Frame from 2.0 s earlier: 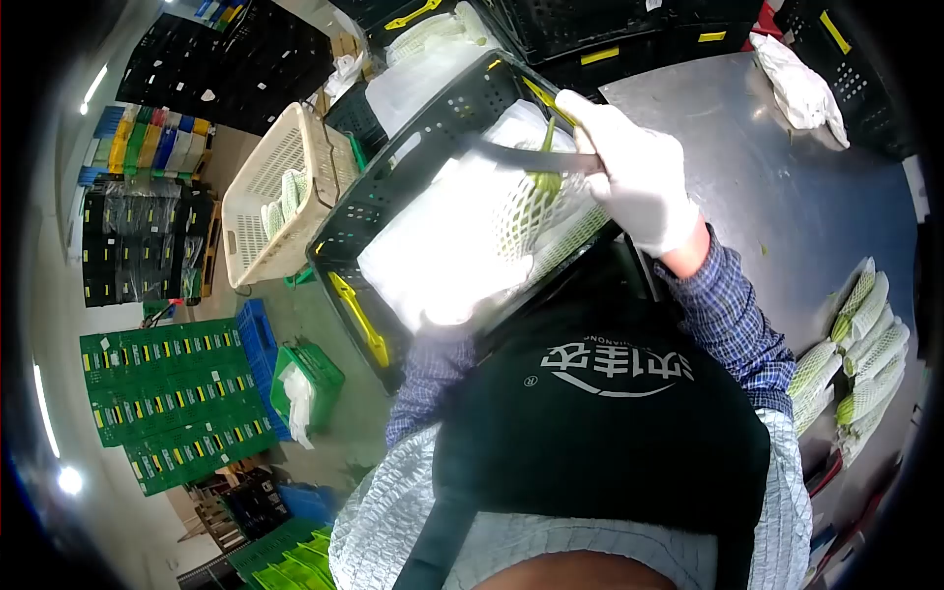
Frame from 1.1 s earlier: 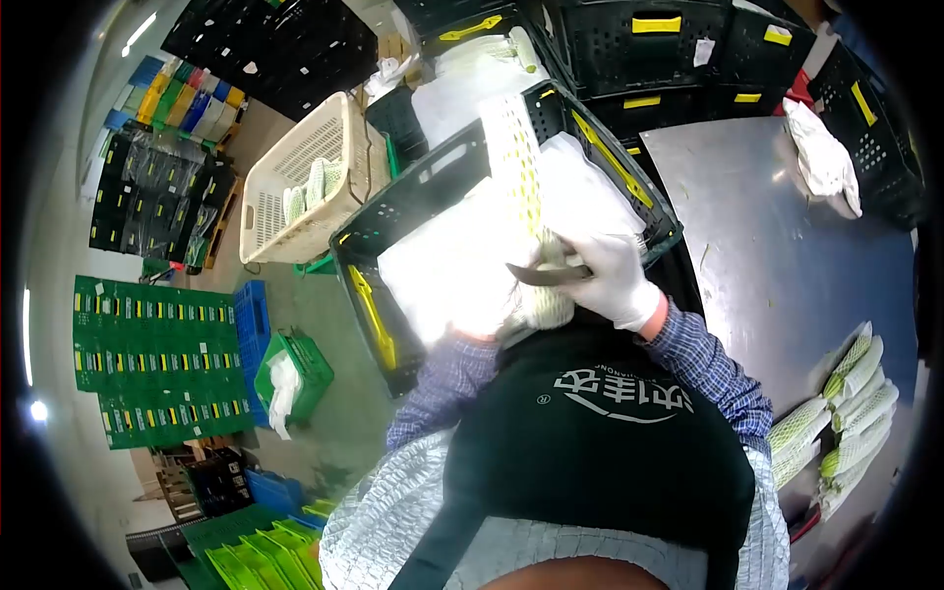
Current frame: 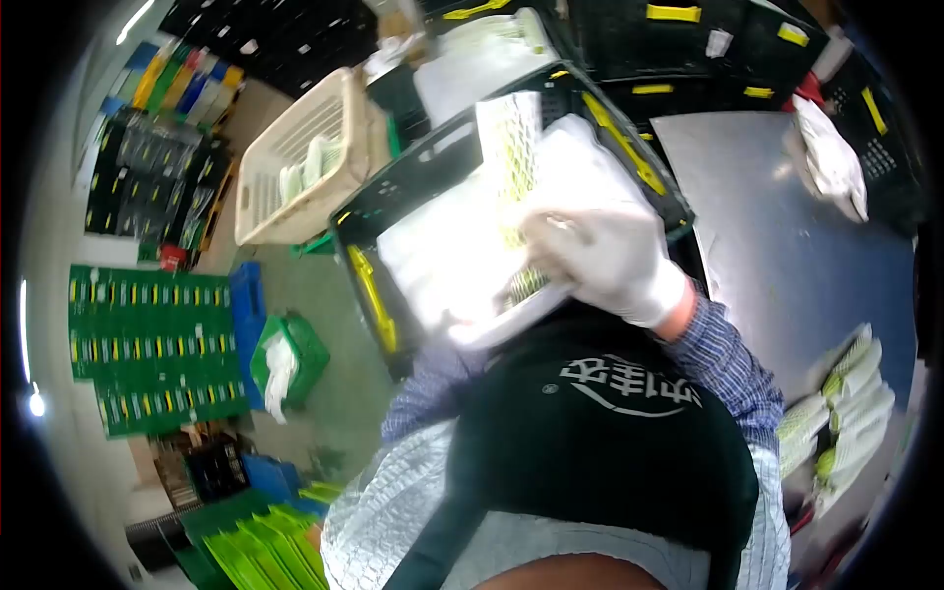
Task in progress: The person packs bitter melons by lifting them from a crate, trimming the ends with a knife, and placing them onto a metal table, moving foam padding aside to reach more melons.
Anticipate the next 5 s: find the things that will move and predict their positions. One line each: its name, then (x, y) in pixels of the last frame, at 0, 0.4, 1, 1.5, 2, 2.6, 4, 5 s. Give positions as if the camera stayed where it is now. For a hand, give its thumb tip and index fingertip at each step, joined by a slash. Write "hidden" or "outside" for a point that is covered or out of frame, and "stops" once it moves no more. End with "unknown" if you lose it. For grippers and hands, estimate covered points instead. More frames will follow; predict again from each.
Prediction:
curved knife: (509, 320) (705, 238) (754, 278) (703, 229) (597, 138) (660, 119) (723, 175) (638, 176)
bitter melon in foam net: (512, 184) (311, 146) hidden hidden hidden hidden hidden hidden
bitter melon in foam net: hidden (601, 253) (621, 241) (528, 188) (552, 195) (638, 139) (295, 167) hidden
bitter melon in foam net: hidden hidden hidden hidden hidden hidden (490, 301) (532, 235)
left hand: (489, 238)/(491, 211) (336, 140)/(344, 134) (614, 263)/(612, 229) (509, 203)/(495, 162) (558, 239)/(535, 175) (604, 230)/(581, 142) (358, 169)/(356, 162) (482, 253)/(506, 242)
right hand: (554, 245)/(532, 229) (682, 221)/(687, 192) (730, 276)/(741, 251) (682, 226)/(685, 188) (639, 157)/(632, 113) (625, 163)/(628, 109) (668, 182)/(665, 170) (609, 189)/(609, 173)

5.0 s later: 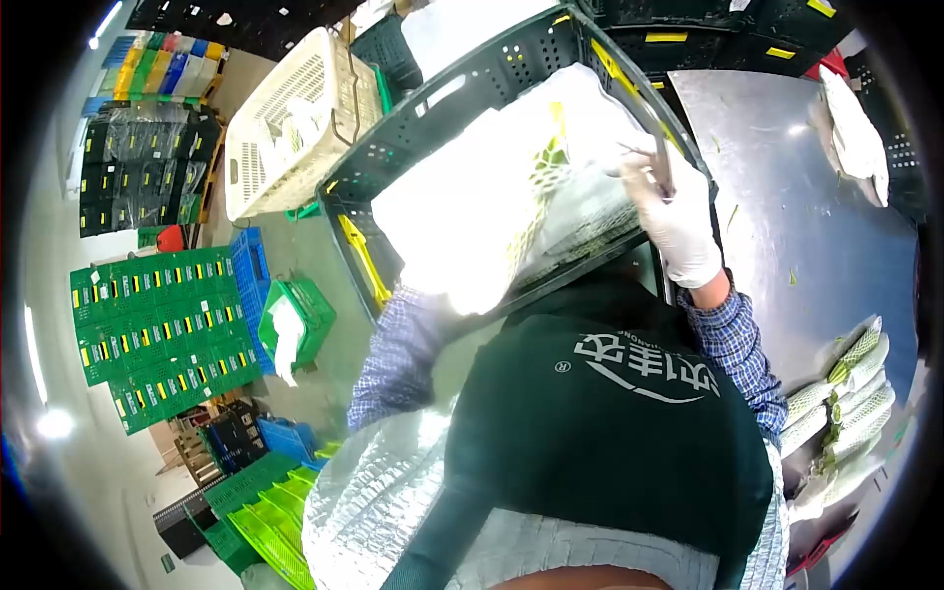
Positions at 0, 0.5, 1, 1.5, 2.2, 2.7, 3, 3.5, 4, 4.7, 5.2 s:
curved knife: (658, 147) (496, 299) (572, 253) (733, 194) (757, 215) (726, 189) (720, 207) (731, 234) (708, 202) (682, 158) (686, 160)
white foam sheet: (487, 170) (487, 170) (487, 170) (487, 170) (332, 179) (361, 336) hidden hidden hidden hidden hidden
bitter melon in foam net: (534, 199) (499, 192) (317, 144) (268, 129) stops
bitter melon in foam net: hidden hidden hidden hidden (435, 169) (435, 169) (435, 169) (457, 148) (428, 158) (398, 190) (398, 192)
left hand: (478, 226)/(505, 209) (494, 236)/(538, 218) (263, 167)/(302, 126) (522, 221)/(504, 183) (242, 225)/(242, 217) (317, 293)/(307, 287) (440, 194)/(425, 172) (454, 180)/(438, 164) (451, 201)/(444, 166) (386, 151)/(379, 129) (504, 189)/(456, 127)
right hand: (623, 162)/(623, 141) (547, 258)/(549, 243) (574, 246)/(563, 212) (687, 208)/(679, 184) (713, 224)/(704, 211) (684, 207)/(673, 196) (680, 223)/(673, 211) (695, 247)/(689, 234) (674, 216)/(666, 206) (644, 180)/(633, 164) (651, 187)/(637, 171)

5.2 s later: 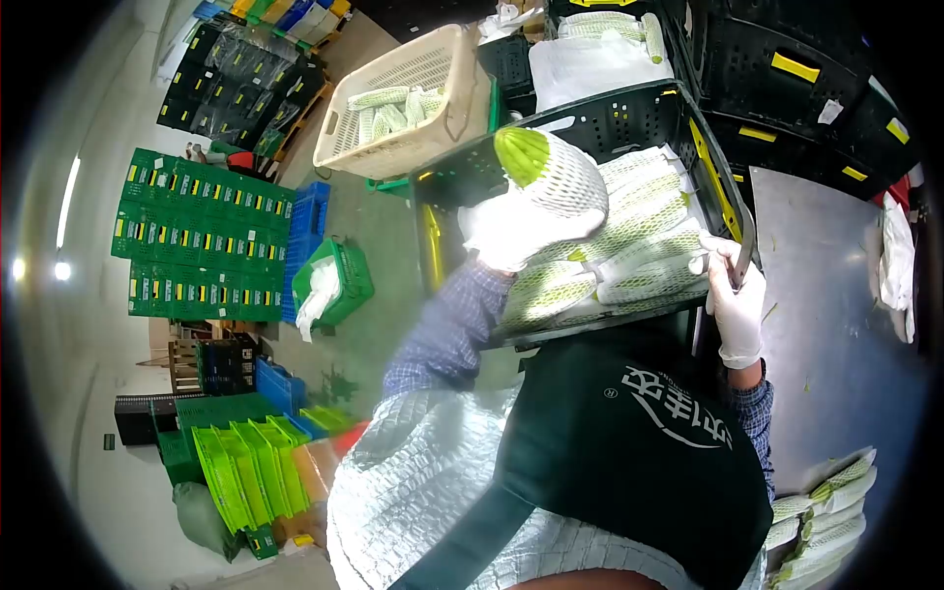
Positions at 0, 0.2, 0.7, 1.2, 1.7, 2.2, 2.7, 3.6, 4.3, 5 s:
curved knife: (745, 243) (742, 240) (694, 171) (629, 212) (657, 181) (645, 271) (619, 153) (572, 316) (853, 331) (890, 385)
bitter melon in foam net: (550, 177) (562, 186) (568, 197) (618, 218) (577, 267) (516, 188) (629, 259) (653, 214) (836, 286) hidden
left hand: (594, 220)/(570, 156) (606, 242)/(595, 177) (570, 197)/(569, 156) (584, 186)/(576, 161) (519, 163)/(560, 141) (598, 254)/(605, 193) (590, 273)/(638, 238) (591, 217)/(585, 169) (669, 228)/(677, 192) (742, 214)/(758, 175)
right hand: (710, 258)/(703, 241) (705, 255)/(697, 239) (660, 215)/(658, 183) (668, 220)/(667, 171) (649, 237)/(647, 208) (633, 281)/(635, 235) (656, 191)/(657, 136) (614, 301)/(610, 293) (800, 295)/(817, 278) (835, 358)/(859, 296)

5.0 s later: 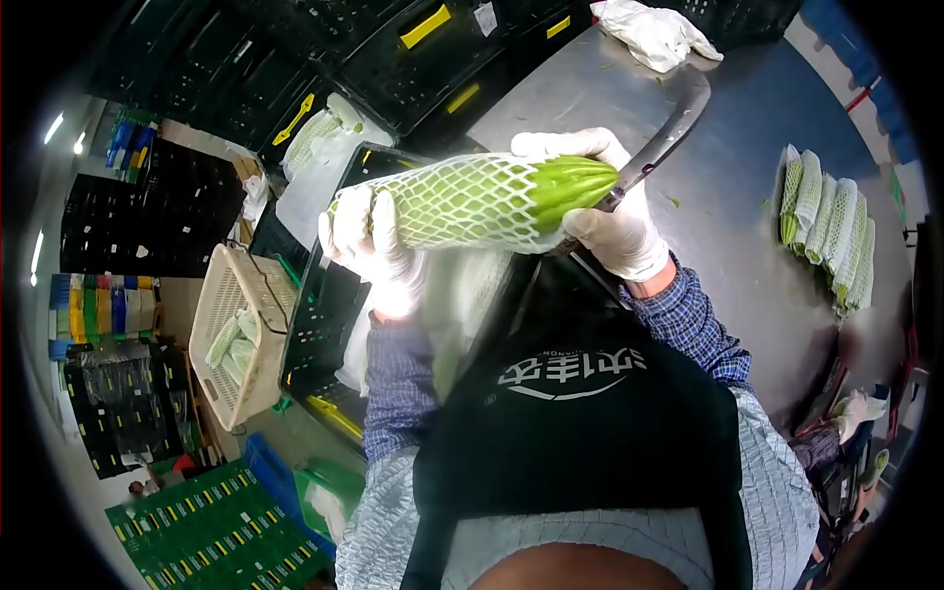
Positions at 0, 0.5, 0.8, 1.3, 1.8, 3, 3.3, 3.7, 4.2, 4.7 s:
curved knife: (664, 139) (558, 200) (701, 216) hidden hidden (409, 299) (432, 373) (442, 367) (435, 377) (437, 389)
bitter melon in foam net: (469, 202) (563, 158) (701, 230) (812, 338) hidden (797, 356) stops
bitter melon in foam net: hidden hidden hidden (372, 325) (370, 341) (380, 255) (402, 253) (413, 260) (363, 293) (360, 304)
left hand: (434, 206)/(388, 189) (564, 243)/(528, 189) (552, 262)/(546, 196) (382, 339)/(367, 330) (383, 356)/(355, 346) (422, 278)/(405, 249) (410, 282)/(391, 255) (420, 289)/(363, 267) (367, 306)/(352, 282) (394, 305)/(375, 289)
right hand: (562, 217)/(547, 141) (520, 234)/(565, 117) (674, 250)/(706, 190) (807, 324)/(825, 314) (789, 268)/(796, 247) (428, 262)/(399, 251) (442, 330)/(436, 329) (460, 325)/(450, 325) (454, 321)/(443, 325) (447, 335)/(435, 339)

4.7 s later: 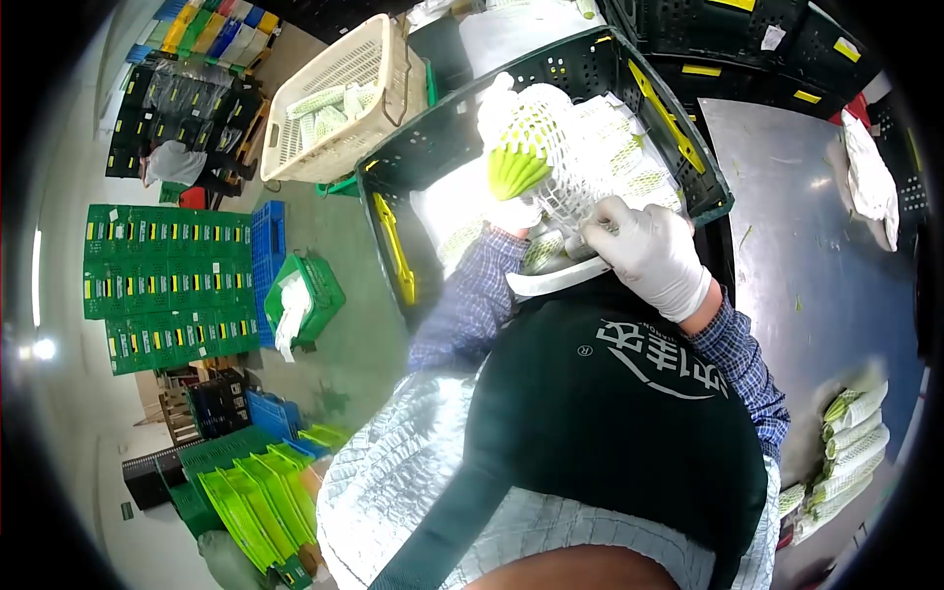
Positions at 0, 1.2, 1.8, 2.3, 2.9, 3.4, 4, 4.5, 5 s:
curved knife: (558, 279) (687, 162) (763, 136) (786, 128) (781, 112) (790, 112) (648, 185) (807, 181) hidden
bitter melon in foam net: (527, 145) (568, 149) (684, 176) (713, 173) (694, 161) (661, 158) (624, 167) (617, 199) (769, 279)
left hand: (541, 173)/(537, 145) (546, 142)/(508, 94) (636, 221)/(618, 143) (681, 238)/(664, 161) (660, 211)/(644, 154) (654, 214)/(637, 156) (636, 188)/(618, 148) (641, 217)/(613, 179) (642, 186)/(662, 185)
right hand: (610, 238)/(599, 232) (630, 207)/(638, 165) (709, 179)/(696, 144) (728, 167)/(715, 123) (729, 143)/(716, 116) (747, 131)/(732, 111) (698, 199)/(695, 145) (799, 172)/(811, 148) (760, 303)/(795, 256)

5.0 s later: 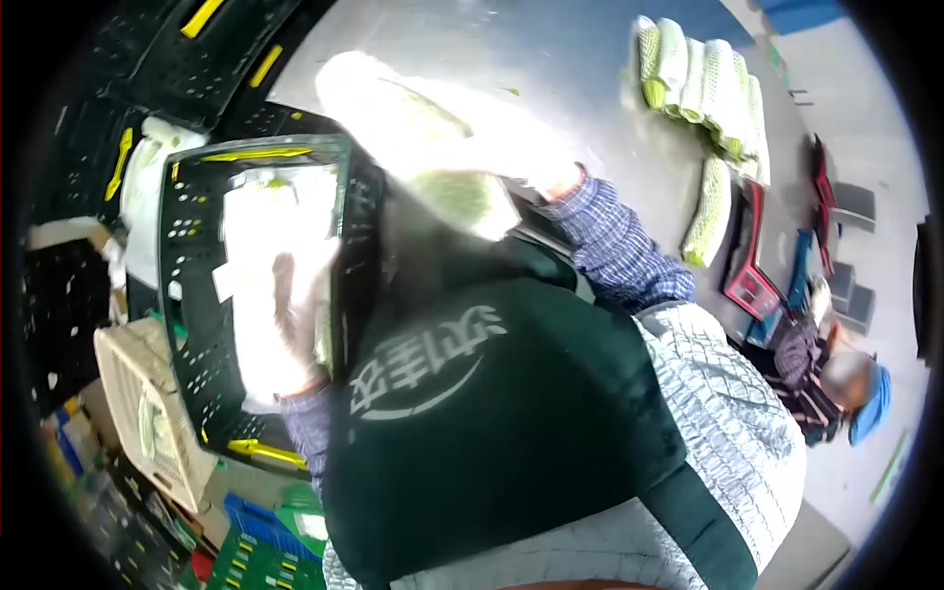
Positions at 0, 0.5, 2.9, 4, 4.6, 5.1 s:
curved knife: hidden hidden (322, 178) (230, 326) (279, 408) (259, 388)
bitter melon in foam net: (420, 147) (708, 188) (706, 201) stops
bitter melon in foam net: hidden (265, 357) (253, 346) (222, 294) (215, 305) (215, 332)
left hand: (256, 264)/(281, 222) (301, 340)/(273, 340) (264, 343)/(259, 335) (269, 318)/(214, 303) (258, 338)/(236, 308) (215, 324)/(229, 283)
right hand: (446, 168)/(430, 90) (685, 167)/(709, 144) (323, 213)/(305, 198) (237, 294)/(193, 278) (293, 355)/(282, 343) (256, 345)/(206, 324)

